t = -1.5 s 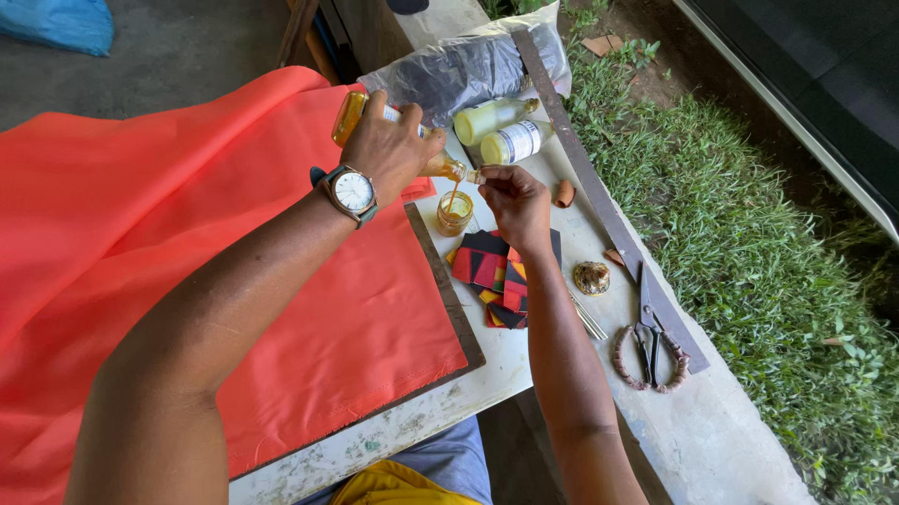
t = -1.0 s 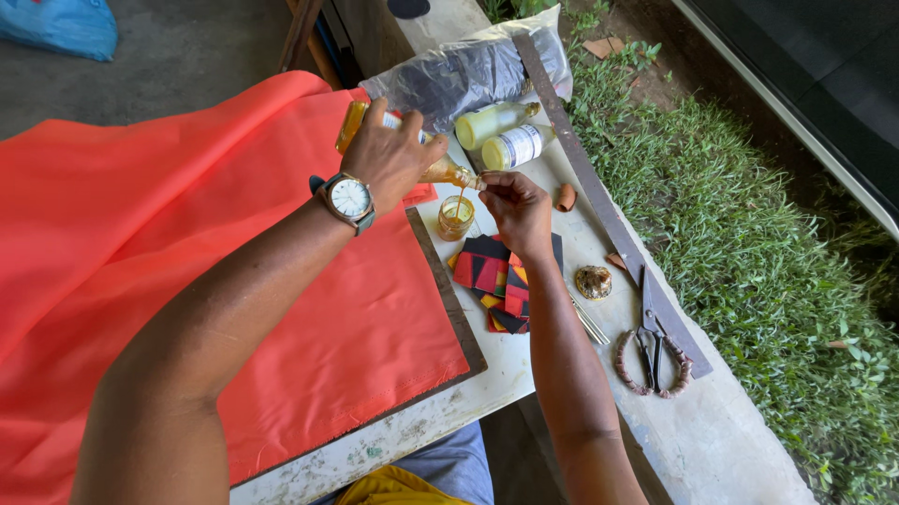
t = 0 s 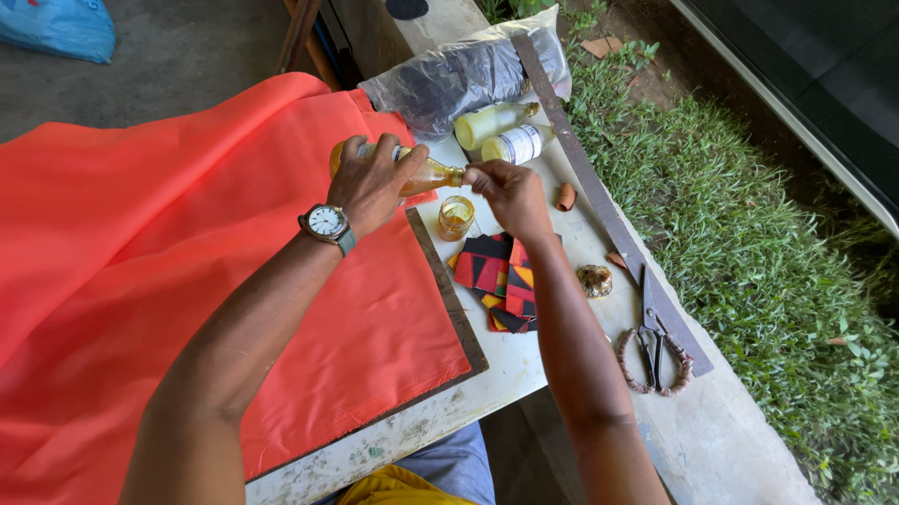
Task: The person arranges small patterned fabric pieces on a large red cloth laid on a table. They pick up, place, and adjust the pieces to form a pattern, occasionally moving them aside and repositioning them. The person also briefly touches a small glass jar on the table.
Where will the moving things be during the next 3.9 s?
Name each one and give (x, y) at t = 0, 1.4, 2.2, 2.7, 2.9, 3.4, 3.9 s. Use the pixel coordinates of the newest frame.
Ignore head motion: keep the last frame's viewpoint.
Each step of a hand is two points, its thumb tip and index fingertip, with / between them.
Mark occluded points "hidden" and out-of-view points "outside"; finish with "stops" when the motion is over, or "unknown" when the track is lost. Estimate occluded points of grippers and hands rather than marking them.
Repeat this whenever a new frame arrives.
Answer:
glass bottle of amber glue: (393, 167) (552, 157) stops
small white bottle stopper: (468, 175) (567, 121) (573, 116) stops
patchwork fabric piece with orange triangle: (525, 281) (669, 403) (689, 430) stops
patchwork fabric piece with green and yellow patch: (483, 267) (483, 267) (483, 267) (505, 258) (503, 233) (422, 263) (402, 297)
left hand: (396, 181)/(421, 154) (572, 187)/(548, 135) (539, 222)/(530, 177) (500, 278)/(506, 272) (462, 229)/(460, 225) (388, 268)/(390, 263) (356, 300)/(354, 295)
right hand: (468, 175)/(472, 168) (695, 373)/(691, 361) (622, 341)/(636, 328) (587, 310)/(594, 295) (581, 302)/(598, 283) (498, 305)/(505, 286) (486, 216)/(453, 195)

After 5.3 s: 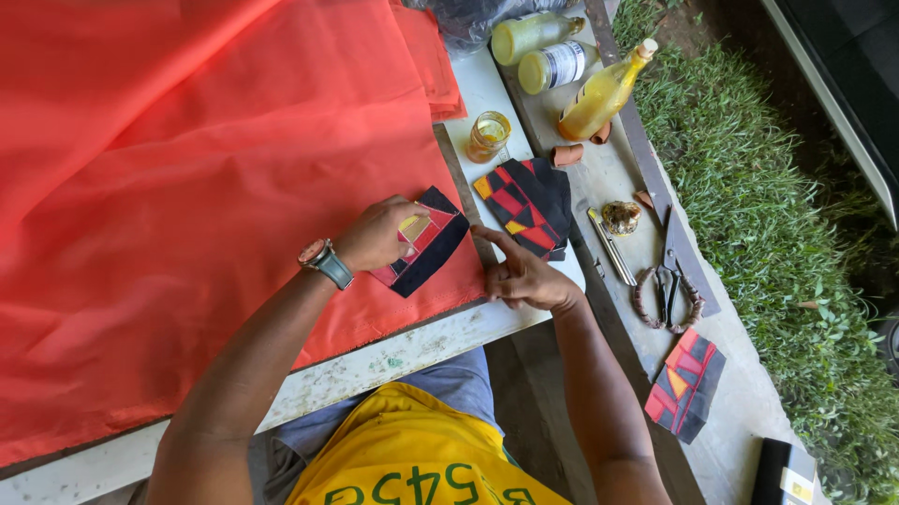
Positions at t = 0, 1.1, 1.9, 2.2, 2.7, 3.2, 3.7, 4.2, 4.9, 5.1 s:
patchwork fabric piece with green and yellow patch: (420, 241) (423, 240) (422, 224) (417, 224) (414, 221) (415, 227) (439, 250) (430, 245) stops
left hand: (410, 252)/(424, 216) (412, 249)/(425, 217) (419, 267)/(431, 238) (408, 262)/(426, 237) (409, 259)/(425, 234) (437, 260)/(424, 250) (439, 259)/(445, 236) (419, 262)/(436, 228) (415, 265)/(431, 219) (421, 257)/(406, 214)
right hand: (492, 293)/(474, 231) (435, 354)/(411, 301) (546, 163)/(508, 144) (536, 248)/(510, 182) (492, 311)/(463, 240) (524, 195)/(512, 149) (534, 161)/(496, 149) (510, 297)/(487, 221) (457, 345)/(424, 280) (443, 348)/(417, 298)

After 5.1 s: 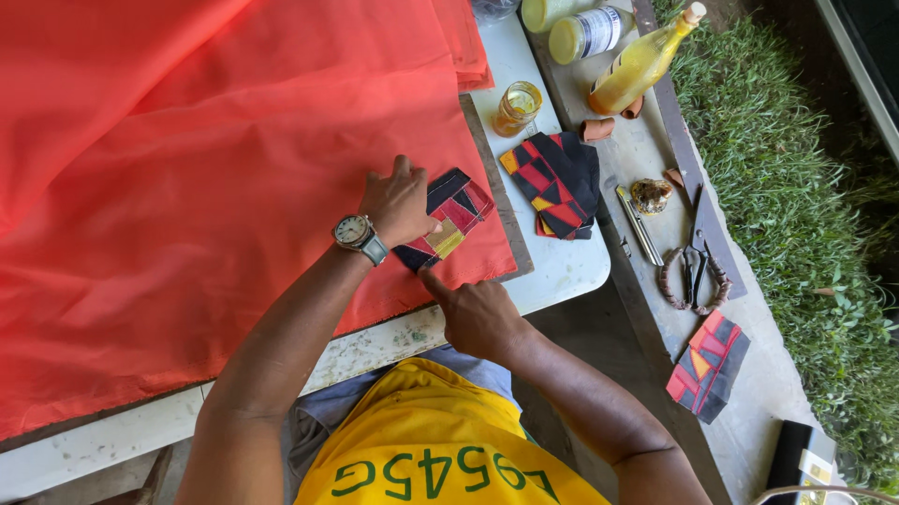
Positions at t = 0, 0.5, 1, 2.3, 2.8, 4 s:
patchwork fabric piece with green and yellow patch: (442, 220) (450, 223) (431, 180) (435, 211) (425, 212) (503, 194)
left hand: (433, 230)/(420, 184) (453, 213)/(445, 178) (429, 193)/(418, 181) (424, 215)/(427, 198) (413, 209)/(404, 183) (471, 180)/(483, 170)
right hand: (455, 322)/(429, 271) (557, 126)/(520, 109) (581, 149)/(551, 112) (506, 231)/(483, 186) (494, 240)/(460, 207) (512, 187)/(583, 96)

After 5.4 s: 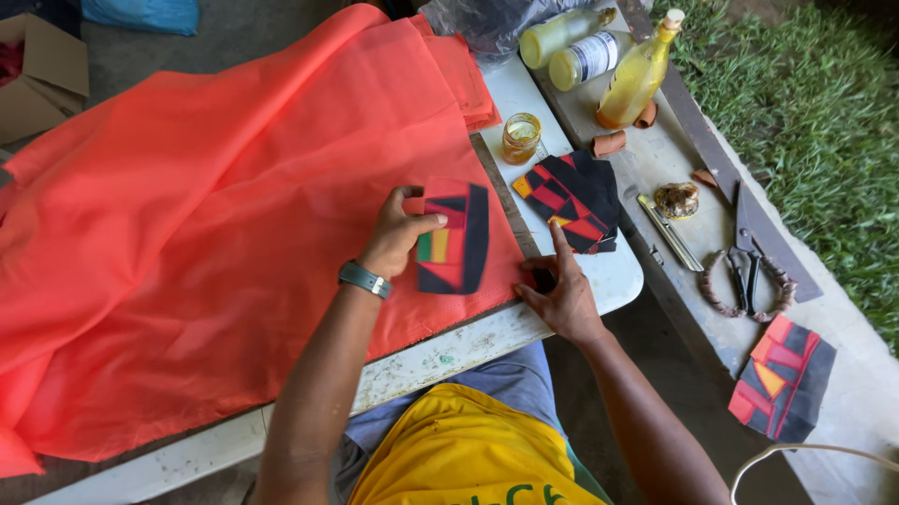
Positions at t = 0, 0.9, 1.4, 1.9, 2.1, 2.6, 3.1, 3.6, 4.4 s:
patchwork fabric piece with green and yellow patch: (449, 236) (490, 238) (492, 239) (492, 241) (494, 242) (511, 245) stops
left hand: (442, 223)/(431, 193) (469, 227)/(445, 199) (475, 232)/(451, 201) (478, 239)/(448, 200) (483, 249)/(450, 205) (420, 215)/(408, 192) (389, 221)/(405, 218) (477, 275)/(461, 223) (483, 269)/(467, 223)
right hand: (518, 288)/(559, 219) (540, 264)/(589, 211) (525, 273)/(571, 208) (529, 273)/(567, 211) (530, 274)/(565, 214) (471, 236)/(457, 222) (426, 179)/(413, 179) (493, 134)/(464, 134) (569, 222)/(530, 212)

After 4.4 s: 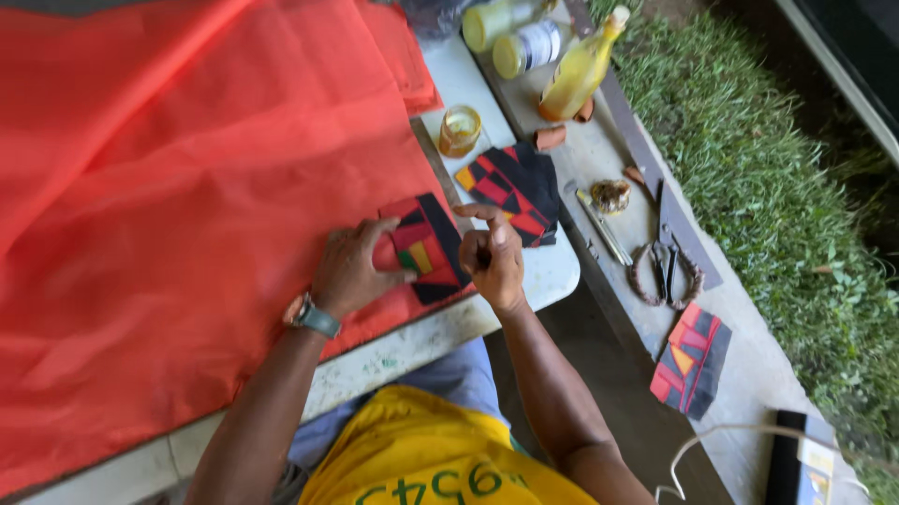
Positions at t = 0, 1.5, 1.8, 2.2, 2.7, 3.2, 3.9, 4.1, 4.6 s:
patchwork fabric piece with red and black checks: (510, 189) (510, 189) (529, 199) (533, 192) (475, 224) (434, 230) (428, 233) (427, 235) (389, 216)
left hand: (408, 269)/(392, 219) (500, 250)/(525, 216) (521, 233)/(531, 218) (522, 230)/(532, 216) (460, 208)/(464, 190) (421, 245)/(441, 212) (422, 251)/(439, 215) (423, 251)/(440, 214) (382, 272)/(389, 234)
right hand: (499, 226)/(459, 212) (529, 169)/(514, 121) (514, 153)/(477, 139) (541, 149)/(492, 135) (581, 153)/(584, 80) (495, 271)/(483, 214) (457, 336)/(430, 261) (450, 345)/(423, 281) (514, 146)/(476, 129)

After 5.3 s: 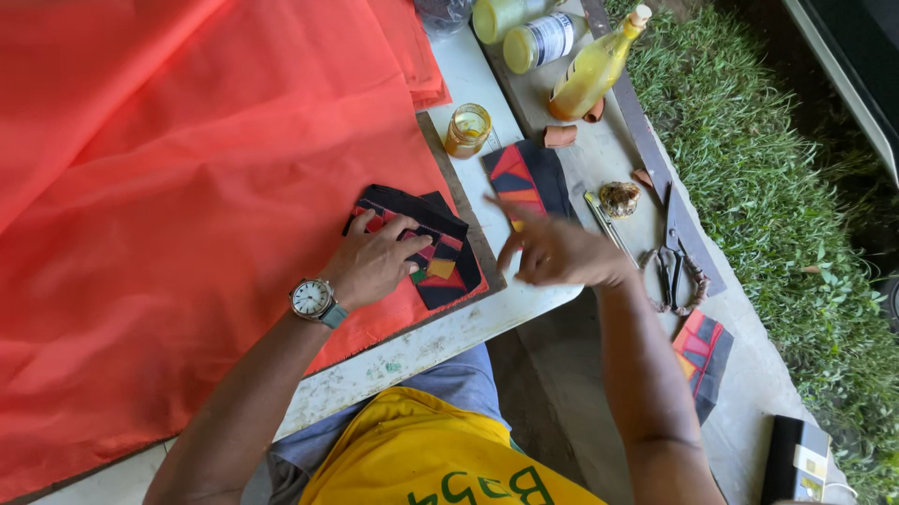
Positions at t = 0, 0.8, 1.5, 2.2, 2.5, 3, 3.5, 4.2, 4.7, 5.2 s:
left hand: (412, 269)/(423, 242) (414, 265)/(424, 244) (434, 263)/(447, 247) (411, 248)/(419, 218) (409, 250)/(419, 220) (411, 252)/(379, 197) (409, 246)/(387, 180) (415, 225)/(388, 199) (417, 227)/(391, 203) (423, 217)/(392, 200)
right hand: (526, 266)/(490, 215) (492, 322)/(454, 261) (504, 159)/(466, 144) (506, 284)/(471, 210) (489, 287)/(455, 217) (460, 342)/(413, 275) (444, 338)/(405, 299) (488, 324)/(469, 246) (474, 336)/(451, 272) (464, 292)/(466, 232)

